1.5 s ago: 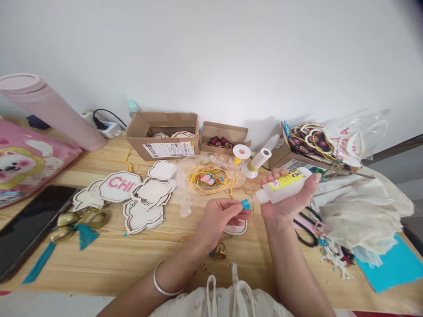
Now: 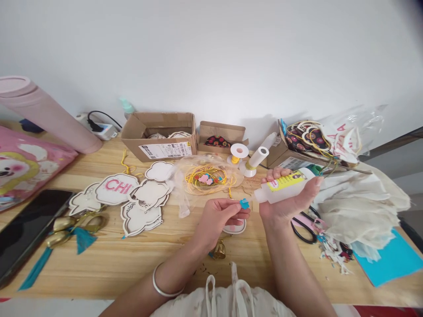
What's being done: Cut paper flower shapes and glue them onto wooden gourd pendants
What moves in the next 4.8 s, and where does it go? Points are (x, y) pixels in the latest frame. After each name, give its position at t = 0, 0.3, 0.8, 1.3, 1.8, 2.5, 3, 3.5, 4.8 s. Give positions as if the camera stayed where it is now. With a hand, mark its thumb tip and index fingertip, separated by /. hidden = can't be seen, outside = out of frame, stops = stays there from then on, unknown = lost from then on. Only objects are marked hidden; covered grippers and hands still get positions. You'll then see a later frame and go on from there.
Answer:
clear glue bottle with yellow label: (284, 186) (285, 185) (284, 185) (285, 186) (287, 187) (301, 206) (303, 208) stops
blue paper flower: (245, 203) (245, 204) (242, 202) (244, 203) (245, 203) (234, 209) (237, 215) stops
left hand: (244, 203)/(246, 205) (244, 203)/(246, 206) (243, 201)/(245, 203) (244, 202)/(245, 204) (244, 203)/(246, 205) (231, 213)/(236, 211) (233, 216)/(236, 216) (234, 218)/(234, 218) (228, 241)/(235, 213)
right hand: (326, 176)/(287, 178) (329, 178)/(287, 179) (331, 178)/(286, 179) (334, 178)/(287, 180) (334, 181)/(287, 180) (336, 193)/(302, 194) (337, 195)/(309, 198) stops

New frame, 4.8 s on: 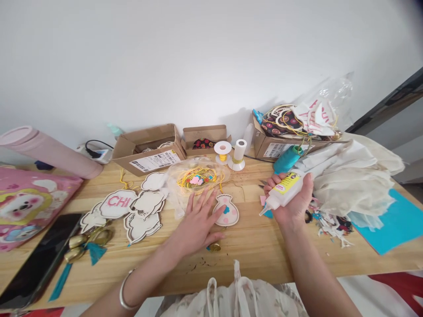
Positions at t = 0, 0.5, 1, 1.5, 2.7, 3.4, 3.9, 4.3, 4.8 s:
clear glue bottle with yellow label: (284, 189) (283, 189) (282, 189) (282, 189) (281, 188) (280, 189) (279, 189) (273, 190) (270, 192)
left hand: (222, 234)/(225, 207) (224, 240)/(226, 210) (224, 242)/(227, 211) (224, 240)/(228, 210) (225, 238)/(229, 209) (224, 233)/(228, 206) (217, 221)/(220, 214) (216, 199)/(220, 199) (223, 200)/(221, 204)
right hand: (313, 172)/(288, 178) (311, 173)/(286, 178) (311, 172)/(285, 178) (308, 172)/(284, 178) (308, 171)/(283, 179) (305, 171)/(283, 178) (302, 172)/(280, 179) (294, 170)/(275, 179) (287, 171)/(270, 180)

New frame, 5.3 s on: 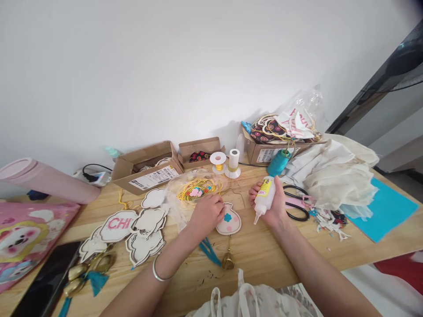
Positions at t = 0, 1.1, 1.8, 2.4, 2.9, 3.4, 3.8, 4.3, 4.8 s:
clear glue bottle with yellow label: (264, 195) (250, 193) (254, 194) (259, 218) (257, 216) (255, 214) (260, 204) (270, 196) (271, 195)
small pink paper flower: hidden (212, 207) (229, 208) (232, 211) (235, 211) (235, 213) (234, 211) (226, 206) (228, 208)
left hand: (224, 206)/(225, 212) (216, 202)/(214, 204) (233, 211)/(226, 202) (232, 210)/(224, 197) (236, 213)/(228, 200) (237, 214)/(229, 202) (234, 213)/(228, 201) (226, 210)/(229, 199) (223, 209)/(232, 201)
right hand: (276, 174)/(263, 184) (261, 169)/(250, 181) (275, 172)/(254, 180) (273, 221)/(251, 207) unknown

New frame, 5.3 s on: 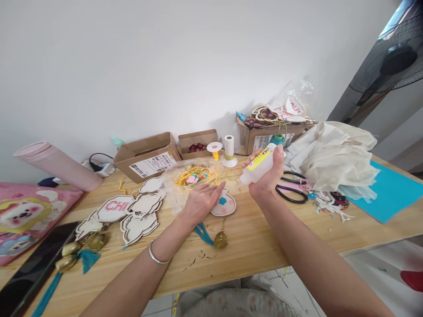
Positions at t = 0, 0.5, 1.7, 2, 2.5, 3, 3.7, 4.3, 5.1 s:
clear glue bottle with yellow label: (259, 165) (259, 164) (258, 164) (257, 164) (249, 172) (247, 170) stops
left hand: (217, 193)/(227, 183) (218, 193)/(227, 185) (218, 206)/(223, 195) (217, 203)/(222, 191) (218, 208)/(223, 194) (214, 205)/(220, 188) (218, 210)/(223, 193) (213, 202)/(217, 190) (214, 204)/(215, 210)
right hand: (280, 145)/(260, 157) (281, 145)/(259, 155) (276, 145)/(261, 155) (274, 145)/(259, 154) (260, 148)/(246, 162) (258, 147)/(243, 162) stops

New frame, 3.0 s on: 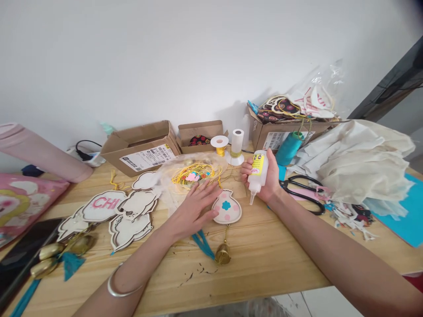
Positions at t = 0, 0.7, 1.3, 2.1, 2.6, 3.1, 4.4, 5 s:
clear glue bottle with yellow label: (258, 172) (256, 171) (258, 172) (257, 172) (256, 171) (259, 172) (260, 170) (247, 191)
small pink paper flower: (219, 210) hidden hidden hidden hidden (216, 207) (220, 198) (222, 202)
left hand: (217, 211)/(224, 190) (220, 215)/(227, 196) (216, 208)/(221, 193) (217, 209)/(217, 215) (217, 207)/(217, 212) (215, 209)/(219, 210) (222, 196)/(223, 200) (224, 201)/(227, 203)
right hand: (273, 146)/(254, 162) (267, 148)/(254, 161) (269, 148)/(254, 161) (270, 146)/(255, 161) (271, 146)/(254, 161) (275, 146)/(256, 162) (290, 149)/(259, 161) (259, 199)/(237, 185)

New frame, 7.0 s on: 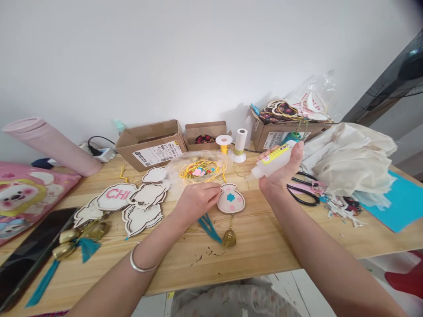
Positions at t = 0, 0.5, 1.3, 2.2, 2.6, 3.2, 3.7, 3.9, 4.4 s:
clear glue bottle with yellow label: (275, 159) (276, 159) (276, 159) (274, 159) (272, 159) (267, 162) (266, 166) stops
small pink paper flower: (221, 190) (224, 197) (225, 200) (224, 202) (224, 202) (224, 202) (224, 202) (224, 202) hidden
left hand: (222, 195)/(225, 195) (224, 199)/(225, 198) (222, 200)/(223, 200) (217, 218)/(225, 201) (217, 217)/(225, 201) (218, 218)/(224, 201) (217, 219)/(224, 200) (216, 219)/(224, 201) (233, 207)/(231, 210)
right hand: (305, 142)/(279, 153) (302, 142)/(277, 153) (300, 141)/(280, 152) (296, 142)/(277, 152) (294, 142)/(275, 152) (286, 141)/(266, 152) (281, 145)/(265, 157) stops

